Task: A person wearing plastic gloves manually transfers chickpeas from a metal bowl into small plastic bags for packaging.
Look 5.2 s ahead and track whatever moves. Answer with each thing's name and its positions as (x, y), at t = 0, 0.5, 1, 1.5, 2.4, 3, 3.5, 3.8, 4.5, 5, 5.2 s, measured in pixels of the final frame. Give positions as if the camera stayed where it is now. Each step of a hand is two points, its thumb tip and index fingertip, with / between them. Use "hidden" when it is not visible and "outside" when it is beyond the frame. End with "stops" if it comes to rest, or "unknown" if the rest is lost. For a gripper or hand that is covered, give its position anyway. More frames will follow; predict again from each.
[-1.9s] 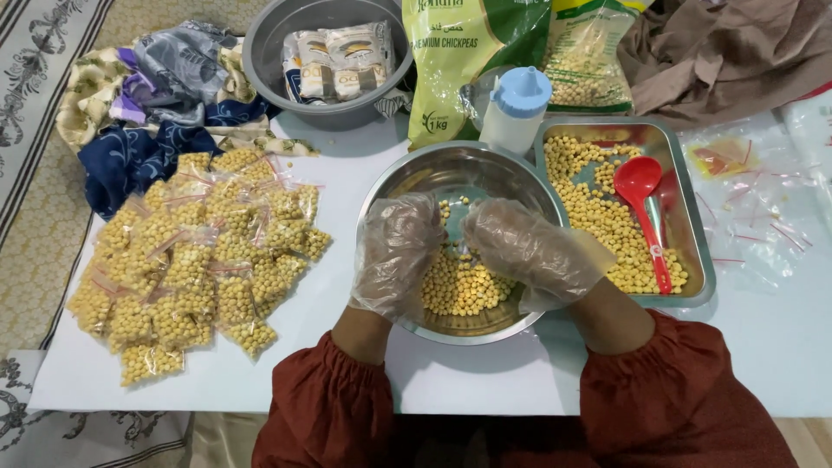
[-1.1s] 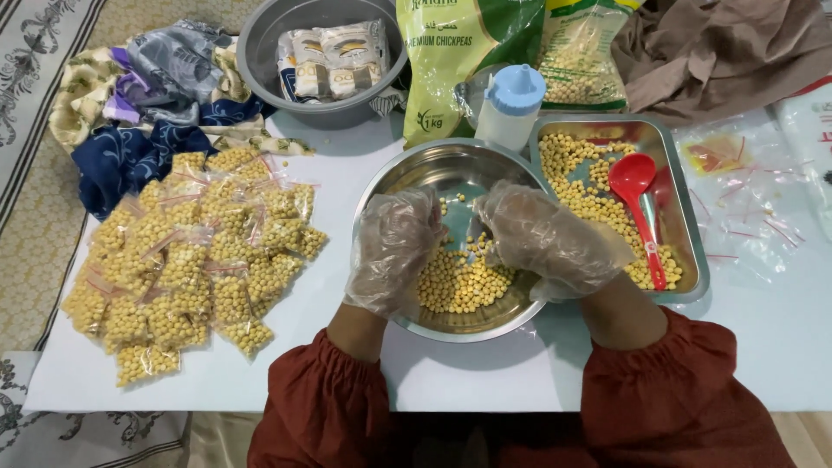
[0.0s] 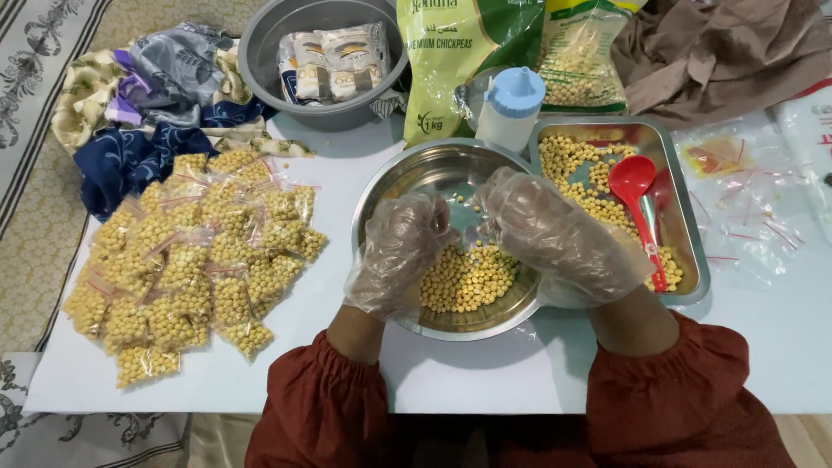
left hand: (455, 222)/(448, 221) (404, 238)/(417, 231) (466, 239)/(459, 232) (452, 224)/(455, 220) (427, 231)/(439, 221) (451, 236)/(442, 232) (466, 232)/(455, 229) (442, 226)/(436, 232) (436, 206)/(434, 198) (402, 229)/(412, 214) (437, 213)/(430, 213)
right hand: (471, 217)/(463, 200) (485, 223)/(462, 230) (449, 226)/(436, 211) (486, 216)/(475, 210) (484, 213)/(479, 205) (483, 236)/(465, 220) (457, 210)/(455, 197) (484, 246)/(478, 217) (454, 214)/(443, 202) (490, 220)/(468, 216) (484, 228)/(456, 226)

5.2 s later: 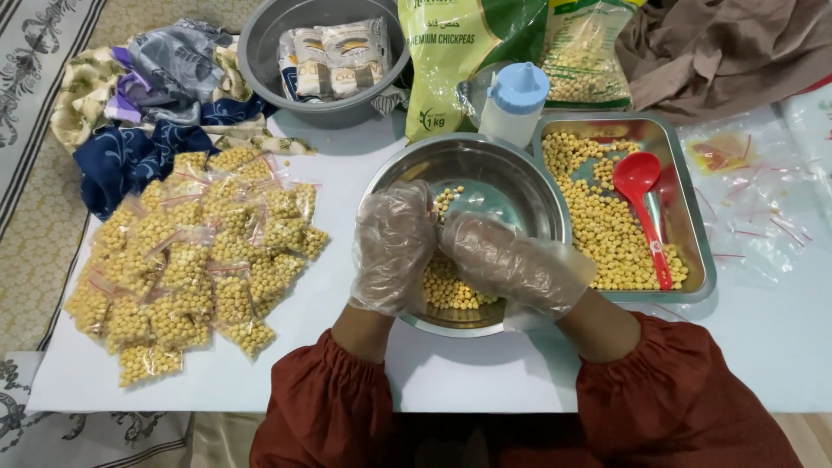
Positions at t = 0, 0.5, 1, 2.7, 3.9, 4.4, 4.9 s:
small clear zip bag of chickpeas: (434, 218) (454, 234) (440, 228) (449, 222) (456, 203) (467, 215) (471, 223)
left hand: (440, 210)/(432, 210) (472, 228)/(473, 231) (395, 219)/(422, 205) (461, 228)/(450, 219) (476, 216)/(469, 199) (471, 223)/(470, 209) (469, 236)/(466, 221)
right hand: (487, 226)/(459, 223) (463, 220)/(455, 217) (494, 233)/(472, 219) (478, 221)/(468, 220) (481, 195)/(477, 190) (467, 214)/(465, 200) (480, 216)/(475, 213)

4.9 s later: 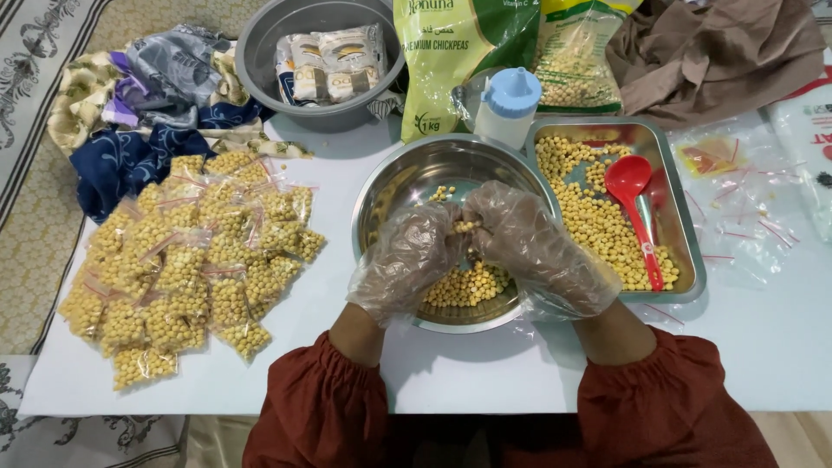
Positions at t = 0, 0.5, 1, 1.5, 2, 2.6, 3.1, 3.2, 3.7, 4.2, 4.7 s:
left hand: (462, 240)/(459, 226) (469, 229)/(464, 211) (453, 206)/(458, 204) (453, 209)/(463, 198) (449, 205)/(454, 203) (455, 208)/(459, 198) (452, 215)/(452, 195) (453, 213)/(454, 195) (451, 221)/(459, 201) (444, 213)/(450, 207) (443, 211)/(453, 207)
right hand: (472, 220)/(467, 217) (464, 214)/(454, 196) (465, 214)/(453, 190) (458, 219)/(454, 195) (460, 216)/(449, 191) (467, 205)/(458, 186) (458, 213)/(449, 187) (457, 213)/(452, 192) (461, 215)/(465, 216) (465, 210)/(466, 207) (462, 206)/(464, 207)

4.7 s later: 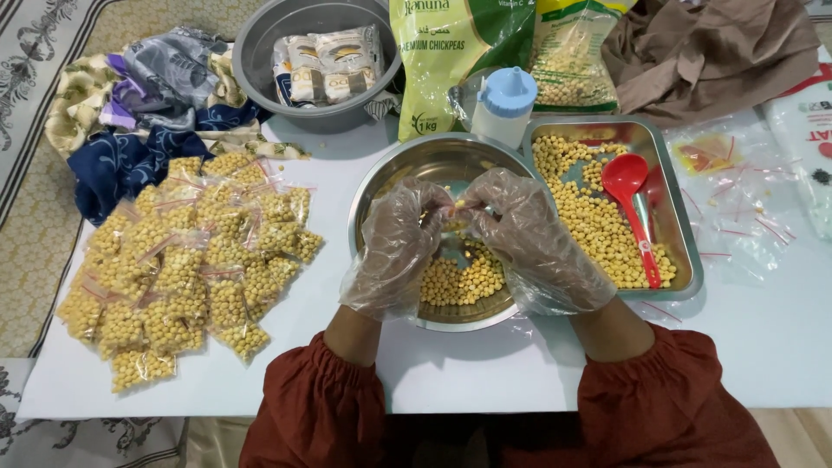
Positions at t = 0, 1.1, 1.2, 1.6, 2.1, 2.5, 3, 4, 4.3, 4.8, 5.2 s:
small clear zip bag of chickpeas: (456, 220) (459, 226) (459, 226) (453, 219) (455, 208) (457, 201) (458, 219) (455, 217) (449, 208) stops
left hand: (441, 211)/(450, 206) (449, 213)/(453, 208) (450, 212)/(453, 205) (441, 198)/(449, 194) (459, 202)/(458, 200) (468, 199)/(463, 194) (460, 206)/(467, 204) (450, 204)/(457, 201) (429, 190)/(436, 188) (439, 197)/(446, 194) (435, 193)/(443, 190)
right hand: (460, 205)/(462, 206) (457, 208)/(461, 204) (460, 204)/(461, 200) (462, 199)/(461, 195) (470, 184)/(467, 184) (474, 185)/(468, 187) (447, 199)/(448, 202) (454, 189)/(457, 192) (459, 191)/(460, 194) (457, 193)/(458, 197) (458, 198)/(458, 200)

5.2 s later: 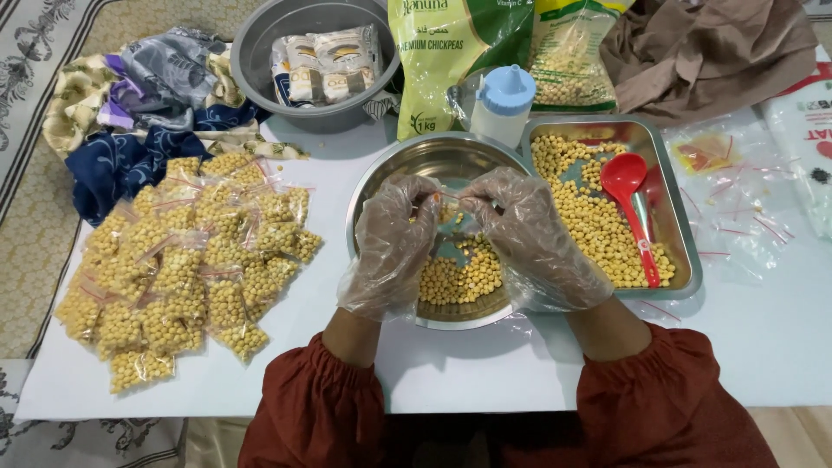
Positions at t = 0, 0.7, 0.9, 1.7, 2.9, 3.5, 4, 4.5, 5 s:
small clear zip bag of chickpeas: (449, 212) (449, 214) (444, 221) (452, 217) (445, 210) (450, 205) (445, 195) (447, 195) (437, 187)
left hand: (434, 193)/(442, 191) (441, 195)/(450, 199) (439, 195)/(448, 198) (442, 196)/(450, 198) (426, 197)/(430, 188) (442, 196)/(429, 167) (455, 199)/(452, 188) (451, 197)/(447, 189) (420, 191)/(418, 183)
right hand: (457, 199)/(456, 200) (459, 199)/(457, 197) (453, 200)/(454, 201) (471, 182)/(457, 179) (464, 194)/(444, 191) (464, 179)/(460, 194) (457, 184)/(459, 187) (469, 185)/(461, 180) (465, 188)/(456, 179)

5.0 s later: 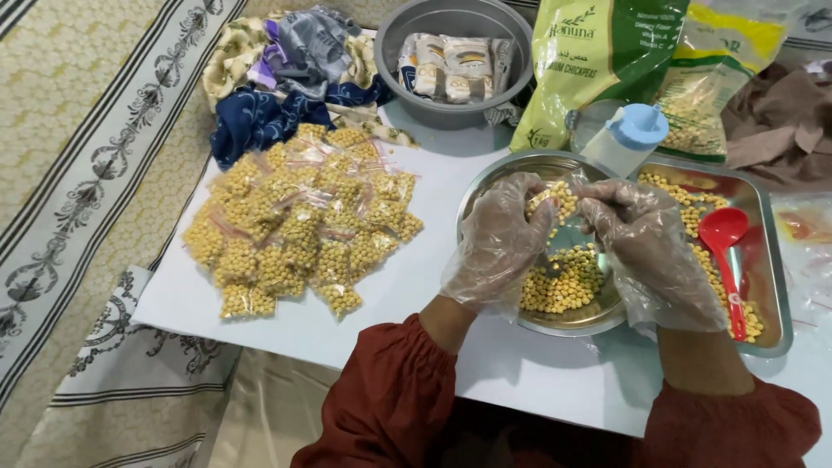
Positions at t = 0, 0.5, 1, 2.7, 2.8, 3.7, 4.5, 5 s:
small clear zip bag of chickpeas: (555, 198) (375, 188) (348, 210) hidden hidden hidden hidden hidden
empty clear zip bag with red strip: hidden hidden hidden outside outside (779, 317) (558, 259) (517, 223)
left hand: (547, 197)/(540, 190) (378, 208)/(369, 197) (345, 232)/(330, 215) (817, 265)/(824, 271) (804, 294)/(827, 295) (765, 311)/(746, 299) (526, 227)/(538, 212) (503, 186)/(498, 188)
right hand: (579, 204)/(571, 194) (395, 158)/(390, 157) (349, 194)/(345, 190) outside outside (791, 307)/(811, 291) (589, 262)/(587, 252) (531, 211)/(540, 201)

